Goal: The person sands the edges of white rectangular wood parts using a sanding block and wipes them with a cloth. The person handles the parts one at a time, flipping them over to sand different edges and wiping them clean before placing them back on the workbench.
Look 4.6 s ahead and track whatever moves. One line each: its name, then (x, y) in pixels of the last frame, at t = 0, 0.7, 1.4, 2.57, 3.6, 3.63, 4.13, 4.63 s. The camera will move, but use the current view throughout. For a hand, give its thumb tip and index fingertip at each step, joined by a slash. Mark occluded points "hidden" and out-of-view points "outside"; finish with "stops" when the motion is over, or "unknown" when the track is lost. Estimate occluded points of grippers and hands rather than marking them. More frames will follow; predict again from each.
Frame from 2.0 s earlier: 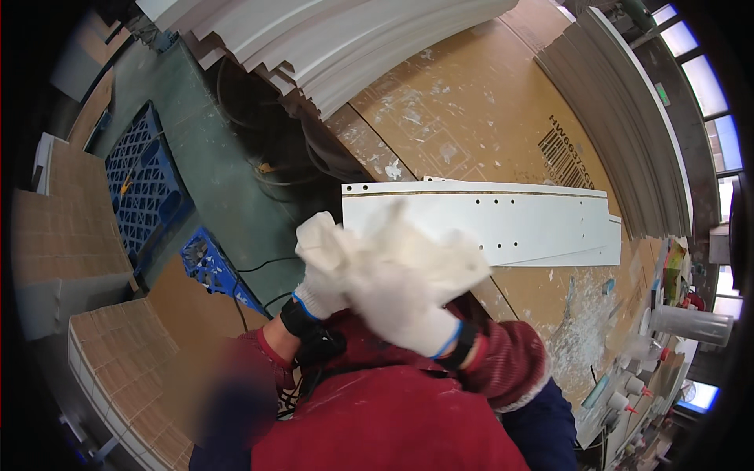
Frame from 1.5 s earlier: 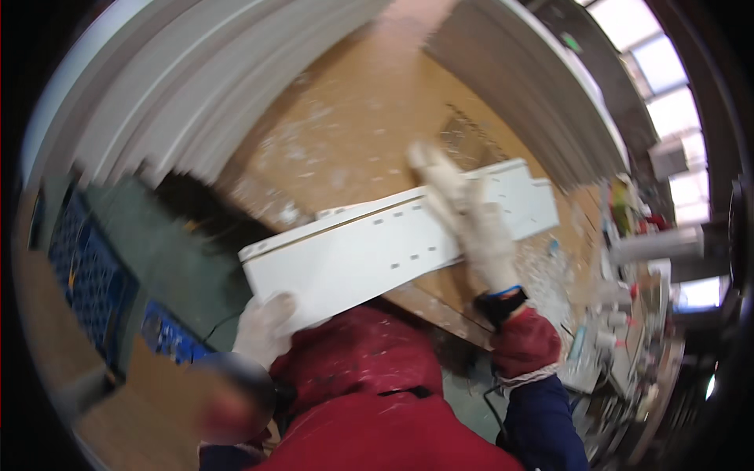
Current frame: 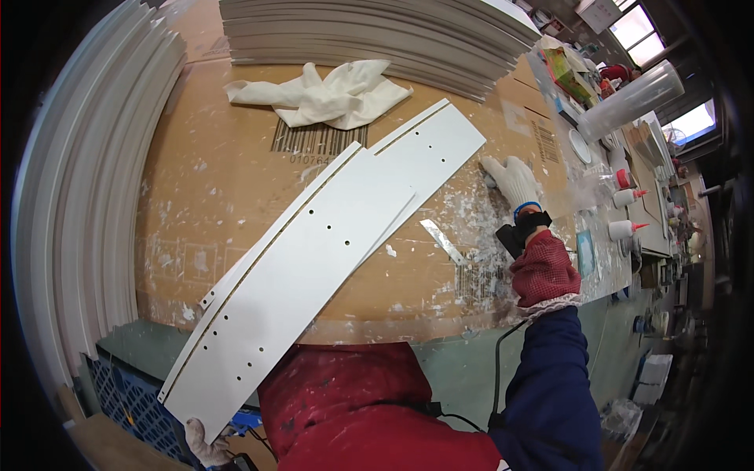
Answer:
white drilled wood panel: (295, 271) (302, 274) (304, 276) (307, 276) (238, 333) (236, 335) (231, 360) (231, 359)
small blue sanding block: hidden (451, 169) (431, 179) (387, 139) (162, 326) (156, 340) hidden hidden
left hand: (187, 417)/(192, 408) (189, 418)/(192, 404) (186, 418)/(193, 404) (187, 416)/(193, 404) (213, 391)/(230, 367) (214, 391)/(230, 367) (227, 390)/(232, 365) (224, 386)/(230, 360)
right hand: (487, 161)/(502, 175) (466, 155)/(459, 140) (424, 176)/(421, 164) (386, 133)/(386, 124) (195, 297)/(172, 274) (186, 320)/(165, 299) (166, 374)/(153, 371) (176, 375)/(162, 374)

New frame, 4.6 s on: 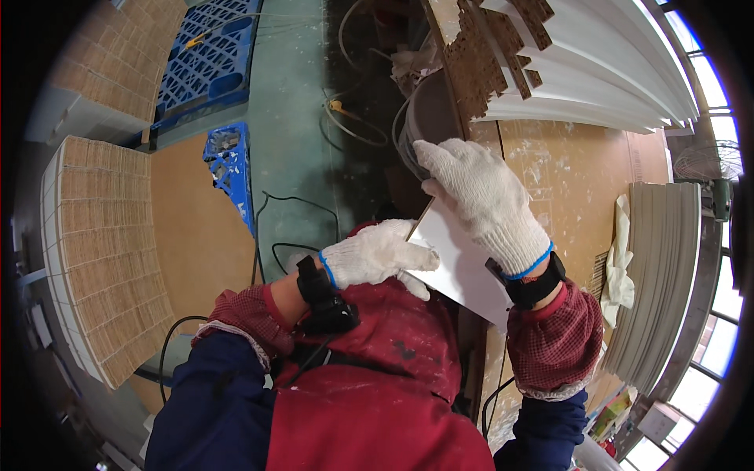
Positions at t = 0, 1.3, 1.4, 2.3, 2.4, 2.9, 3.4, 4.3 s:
white drilled wood panel: (474, 273) (526, 286) (524, 289) (519, 299) (518, 295) (529, 300) (522, 293) (524, 303)
left hand: (437, 264)/(447, 254) (408, 256)/(416, 231) (409, 232)/(422, 241) (411, 201)/(447, 198) (414, 199)/(447, 205) (413, 199)/(438, 206) (415, 229)/(443, 226) (369, 227)/(366, 213)
right hand: (429, 189)/(425, 165) (404, 263)/(386, 232) (387, 282)/(371, 257) (539, 413)/(545, 407) (543, 415)/(548, 412) (507, 343)/(553, 335) (471, 353)/(466, 341) (516, 334)/(501, 324)

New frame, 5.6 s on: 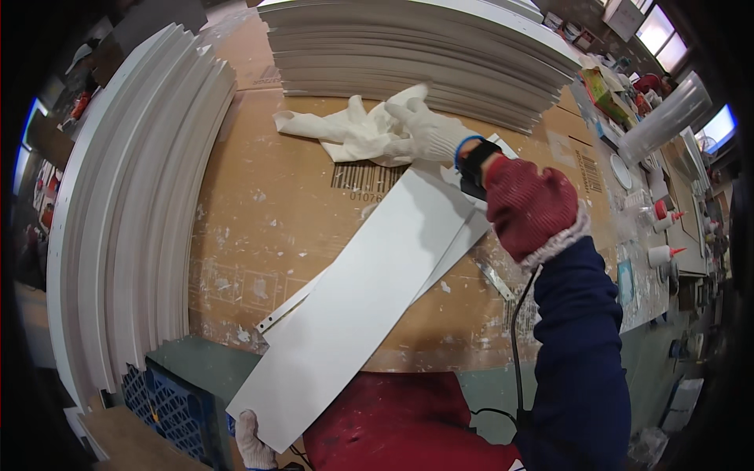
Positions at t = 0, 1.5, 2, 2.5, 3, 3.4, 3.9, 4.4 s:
white drilled wood panel: (359, 288) (355, 315) (359, 290) (362, 311) (356, 316) (319, 360) (339, 333) (339, 337)
white wiping cloth: (363, 132) (342, 260) (336, 190) (440, 135) (264, 357) (252, 320) (241, 382) (428, 233)
left hand: (242, 411)/(252, 398) (249, 414)/(255, 404) (247, 408)/(257, 395) (265, 399)/(273, 394) (279, 392)/(284, 373) (299, 396)/(288, 374) (300, 398)/(287, 376) (295, 403)/(295, 379)
right hand: (393, 150)/(394, 111) (397, 283)/(383, 272) (382, 240)/(390, 233) (439, 145)/(444, 136) (298, 392)/(288, 372) (301, 355)/(302, 332) (268, 421)/(257, 413) (405, 197)/(398, 174)

